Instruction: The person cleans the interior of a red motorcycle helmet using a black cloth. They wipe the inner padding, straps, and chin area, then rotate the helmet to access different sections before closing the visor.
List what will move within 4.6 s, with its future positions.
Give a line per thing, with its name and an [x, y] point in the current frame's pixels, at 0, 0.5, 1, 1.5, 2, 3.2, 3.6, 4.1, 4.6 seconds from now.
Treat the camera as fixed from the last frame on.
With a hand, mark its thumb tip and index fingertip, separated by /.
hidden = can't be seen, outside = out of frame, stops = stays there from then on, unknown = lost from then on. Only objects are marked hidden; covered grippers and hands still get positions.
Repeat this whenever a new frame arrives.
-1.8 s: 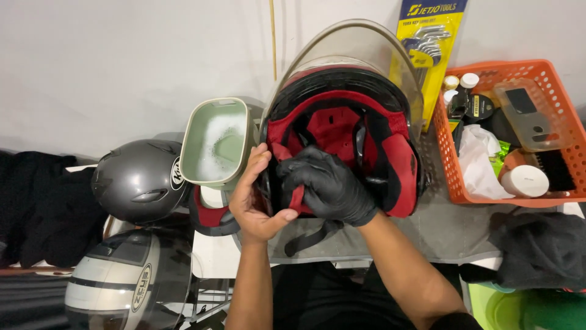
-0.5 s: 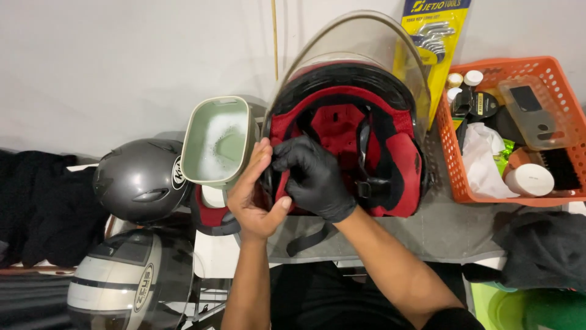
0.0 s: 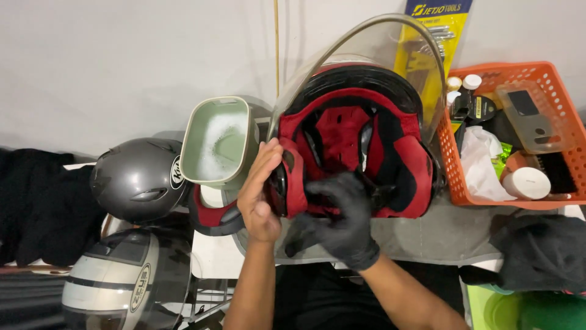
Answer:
red-lined motorcycle helmet with clear visor: [352, 140] [345, 135] [345, 131] [349, 136] [354, 134] [371, 138] [360, 131] [348, 133] [350, 137]
left hand: [261, 212]/[279, 155] [260, 175]/[267, 141] [265, 179]/[264, 142] [268, 183]/[269, 149] [276, 185]/[277, 152] [293, 192]/[297, 160] [316, 179]/[283, 145] [300, 179]/[267, 145] [304, 183]/[270, 150]
right hand: [292, 216]/[308, 184] [289, 197]/[296, 180] [284, 196]/[293, 187] [284, 200]/[297, 190] [289, 201]/[302, 202] [304, 212]/[304, 193] [341, 249]/[341, 230] [365, 202]/[358, 181] [331, 156]/[324, 137]

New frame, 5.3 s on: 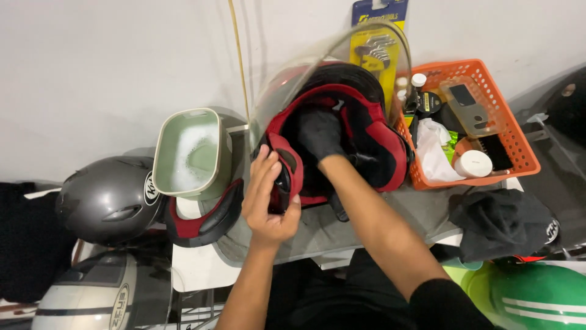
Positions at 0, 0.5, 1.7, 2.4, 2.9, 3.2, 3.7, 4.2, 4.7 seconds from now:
red-lined motorcycle helmet with clear visor: [331, 133] [326, 123] [322, 123] [327, 112] [325, 109] [322, 110] [325, 109] [318, 110] [323, 116]
left hand: [295, 190]/[279, 163] [287, 172]/[263, 145] [277, 166]/[252, 138] [286, 147]/[259, 112] [286, 138]/[257, 104] [281, 138]/[252, 105] [290, 141]/[260, 110] [282, 143]/[251, 115] [288, 153]/[258, 128]
right hand: [302, 122]/[304, 116] [312, 192]/[318, 188] [306, 191]/[306, 176] [297, 174]/[297, 172] [298, 181]/[293, 167] [296, 183]/[296, 171] [284, 187]/[302, 167] [280, 190]/[296, 173] [286, 197]/[300, 172]

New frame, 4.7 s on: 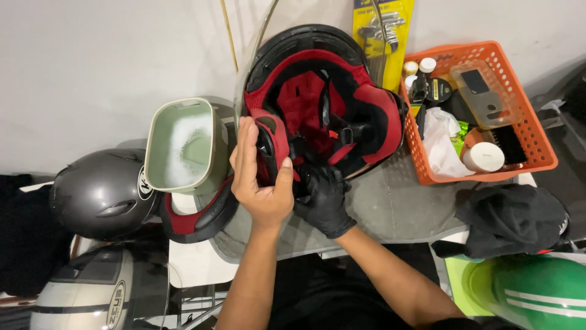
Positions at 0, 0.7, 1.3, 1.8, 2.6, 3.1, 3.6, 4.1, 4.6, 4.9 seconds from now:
red-lined motorcycle helmet with clear visor: [323, 110] [323, 112] [317, 118] [320, 128] [320, 135] [315, 111] [304, 128] stops
left hand: [284, 154]/[250, 127] [284, 154]/[249, 127] [279, 155]/[248, 128] [282, 152]/[253, 124] [271, 157]/[242, 126] [339, 170]/[349, 158] [342, 160]/[333, 148] [335, 157]/[331, 152] [331, 163]/[332, 151] [338, 167]/[329, 161]
right hand: [285, 194]/[300, 168] [285, 196]/[300, 168] [295, 196]/[299, 174] [292, 194]/[294, 166] [370, 173]/[444, 174] [360, 149]/[403, 106] [356, 147]/[393, 111] [354, 141]/[390, 108] [353, 137]/[393, 100] [355, 136]/[390, 104]

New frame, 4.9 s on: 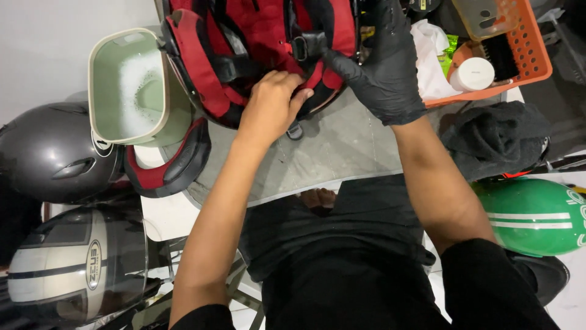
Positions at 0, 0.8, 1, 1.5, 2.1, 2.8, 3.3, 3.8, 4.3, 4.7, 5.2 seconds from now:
red-lined motorcycle helmet with clear visor: [263, 46] [262, 43] [262, 42] [260, 40] [259, 40] [256, 38] [249, 36] [245, 23] [256, 28] [265, 21] [259, 20]
left hand: [310, 93]/[300, 88] [320, 111]/[302, 77] [319, 110]/[302, 77] [319, 111]/[302, 77] [313, 89]/[299, 84] [297, 84]/[286, 97] [295, 83]/[278, 100] [308, 106]/[296, 92] [322, 104]/[301, 84] [318, 114]/[306, 78] [317, 106]/[304, 79]
right hand: [324, 47]/outside [315, 36]/outside [311, 35]/outside [312, 38]/outside [314, 36]/outside [310, 56]/outside [306, 67]/outside [300, 60]/outside [307, 64]/outside [318, 57]/outside [312, 55]/outside

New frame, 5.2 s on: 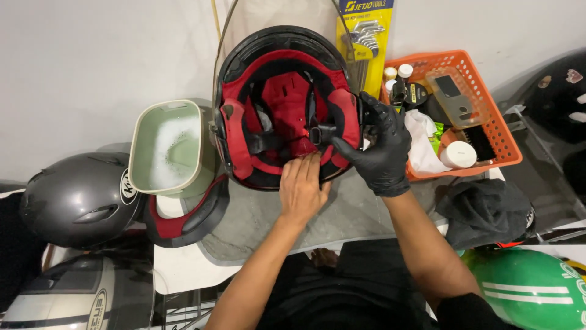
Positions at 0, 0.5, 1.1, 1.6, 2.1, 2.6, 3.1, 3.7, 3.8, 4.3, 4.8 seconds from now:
red and black neck roll pad: [181, 227] [181, 227] [181, 227] [197, 216] [204, 253] [339, 201] [348, 195] [319, 188] [319, 188] [312, 184] [302, 185]
left hand: [329, 174]/[320, 153] [315, 210]/[308, 190] [298, 135]/[295, 114] [214, 223]/[189, 204] [237, 264]/[213, 264] [360, 197]/[369, 188] [271, 218]/[221, 202] [270, 186]/[228, 164] [270, 186]/[229, 168] [270, 181]/[239, 167] [266, 182]/[233, 165]
right hand: [331, 138]/[365, 95] [343, 142]/[372, 92] [340, 148]/[367, 94] [358, 154]/[388, 99] [374, 163]/[409, 111] [369, 207]/[387, 181] [375, 179]/[396, 162] [353, 185]/[381, 160] [352, 187]/[382, 163] [343, 186]/[374, 159] [345, 180]/[367, 166]

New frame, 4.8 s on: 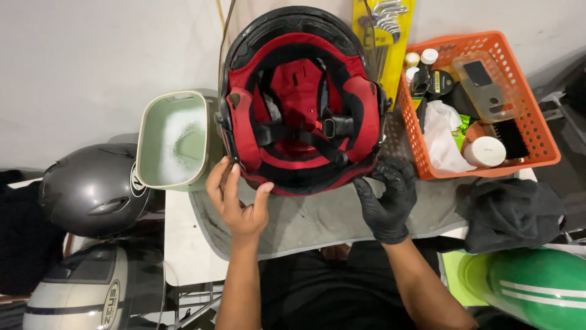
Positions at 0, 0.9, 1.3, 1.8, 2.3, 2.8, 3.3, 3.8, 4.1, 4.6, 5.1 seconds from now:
red-lined motorcycle helmet with clear visor: [302, 99] [303, 98] [309, 109] [304, 153] [303, 152] [302, 153] [303, 151] [302, 152] [303, 149] [302, 149] [303, 157]
red and black neck roll pad: [309, 184] [304, 182] [307, 197] [313, 220] [313, 213] [314, 217] [318, 216] [319, 219] [313, 213] [310, 213] [313, 225]
left hand: [271, 182]/[236, 164] [289, 199]/[207, 145] [294, 213]/[216, 134] [284, 224]/[216, 174] [309, 229]/[205, 163] [302, 221]/[211, 170] [277, 213]/[213, 173] [278, 218]/[214, 175] [240, 188]/[206, 150] [243, 181]/[210, 131] [268, 211]/[201, 137]
right hand: [356, 178]/[380, 164] [344, 173]/[382, 139] [342, 198]/[354, 162] [353, 204]/[400, 138] [348, 204]/[392, 126] [341, 207]/[396, 132] [363, 195]/[399, 138] [360, 202]/[403, 140] [375, 145]/[403, 97] [360, 137]/[388, 78] [369, 166]/[388, 90]

